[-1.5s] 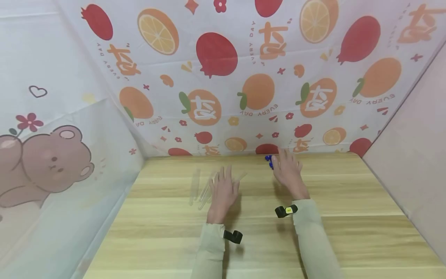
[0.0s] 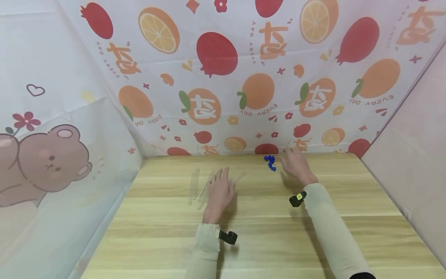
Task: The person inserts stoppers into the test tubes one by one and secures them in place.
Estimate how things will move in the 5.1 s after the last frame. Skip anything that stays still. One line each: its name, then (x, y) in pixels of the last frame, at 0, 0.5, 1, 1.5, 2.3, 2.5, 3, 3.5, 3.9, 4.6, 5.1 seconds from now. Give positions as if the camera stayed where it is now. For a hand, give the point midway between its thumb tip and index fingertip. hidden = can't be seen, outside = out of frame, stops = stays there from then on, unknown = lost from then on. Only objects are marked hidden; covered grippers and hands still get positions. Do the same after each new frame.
blue stopper: (273, 168) (273, 168) (273, 168) (274, 167) (276, 166) (277, 166) (277, 159) (276, 158) (276, 161) (278, 169) (277, 173)
left hand: (220, 175) (219, 175) (218, 177) (218, 178) (217, 181) (214, 180) (208, 175) (214, 180) (217, 182) (219, 187) (222, 187)
right hand: (271, 153) (266, 161) (263, 169) (263, 169) (265, 169) (266, 169) (266, 161) (264, 159) (264, 163) (265, 171) (265, 176)

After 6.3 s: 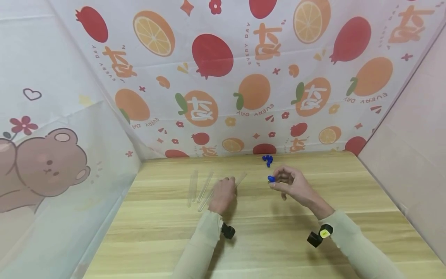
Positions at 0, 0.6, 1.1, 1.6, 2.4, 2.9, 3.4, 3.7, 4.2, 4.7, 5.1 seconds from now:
blue stopper: (271, 179) (272, 175) (278, 172) (283, 165) (282, 161) (277, 163) (273, 166) (271, 166) (269, 167) stops
clear test tube: (238, 182) (239, 182) (238, 185) (240, 178) (251, 174) (254, 174) (256, 174) (255, 173) stops
left hand: (222, 189) (222, 189) (222, 190) (221, 187) (229, 180) (231, 180) (234, 179) (233, 179) (232, 179) (227, 179) (226, 178)
right hand: (261, 183) (261, 178) (268, 173) (273, 168) (271, 163) (266, 165) (263, 167) (262, 168) (261, 168) (259, 171) (258, 173)

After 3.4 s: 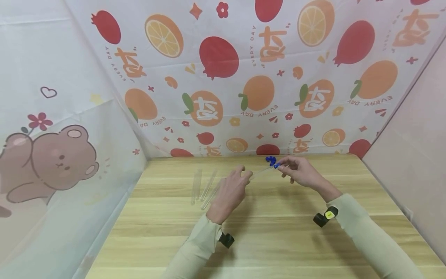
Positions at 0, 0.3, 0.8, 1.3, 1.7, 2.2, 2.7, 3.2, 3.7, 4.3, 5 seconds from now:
blue stopper: (276, 166) (274, 166) (272, 166) (271, 168) (269, 168) (268, 169) (267, 170) (271, 167) (278, 164) (278, 165) (280, 173)
clear test tube: (259, 172) (258, 172) (257, 172) (256, 172) (256, 172) (254, 172) (253, 174) (258, 172) (265, 173) (267, 176) (273, 189)
left hand: (238, 178) (237, 178) (235, 178) (231, 178) (230, 177) (229, 178) (228, 181) (235, 181) (237, 185) (244, 193) (256, 204)
right hand: (267, 167) (265, 167) (264, 168) (262, 171) (261, 172) (259, 173) (256, 172) (260, 168) (267, 164) (267, 165) (268, 172)

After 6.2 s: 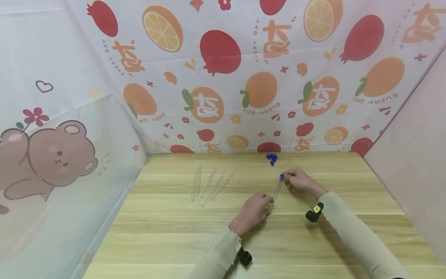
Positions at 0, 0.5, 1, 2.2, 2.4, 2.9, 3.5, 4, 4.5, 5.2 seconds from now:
left hand: (260, 208) (260, 209) (260, 209) (255, 206) (251, 203) (234, 199) (211, 195) (199, 195) (191, 197) (189, 198)
right hand: (272, 177) (272, 179) (272, 179) (275, 178) (275, 174) (271, 165) (266, 162) (264, 162) (261, 164) (261, 168)

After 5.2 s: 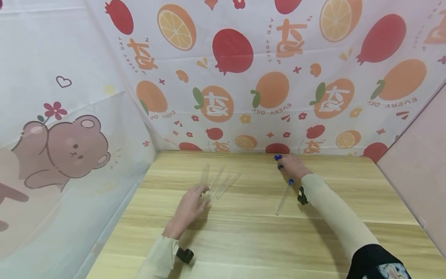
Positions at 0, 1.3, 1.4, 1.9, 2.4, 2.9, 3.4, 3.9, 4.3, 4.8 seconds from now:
clear test tube: (231, 186) (231, 186) (231, 186) (231, 186) (231, 186) (235, 183) (237, 184) (241, 187) (244, 189) (247, 189)
left hand: (197, 196) (207, 192) (208, 191) (215, 188) (217, 187) (215, 190) (214, 192) (217, 193) stops
right hand: (269, 169) (272, 161) (272, 160) (271, 159) (270, 160) (269, 163) (269, 164) (270, 162) (272, 162) (275, 162)

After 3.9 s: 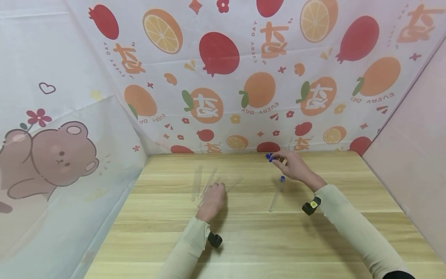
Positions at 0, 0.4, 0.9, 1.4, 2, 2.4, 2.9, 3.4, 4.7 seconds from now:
blue stopper: (271, 159) (273, 159) (275, 159) (281, 159) (281, 159) (279, 157) (275, 158) (273, 161) (267, 167)
clear test tube: (232, 186) (235, 188) (238, 188) (240, 182) (243, 177) (244, 175) (245, 174) (248, 177) (251, 176)
left hand: (210, 193) (211, 195) (212, 195) (214, 193) (216, 188) (218, 186) (219, 186) (222, 188) (225, 186)
right hand: (260, 161) (262, 161) (265, 160) (270, 160) (270, 158) (269, 157) (266, 158) (263, 161) (256, 167)

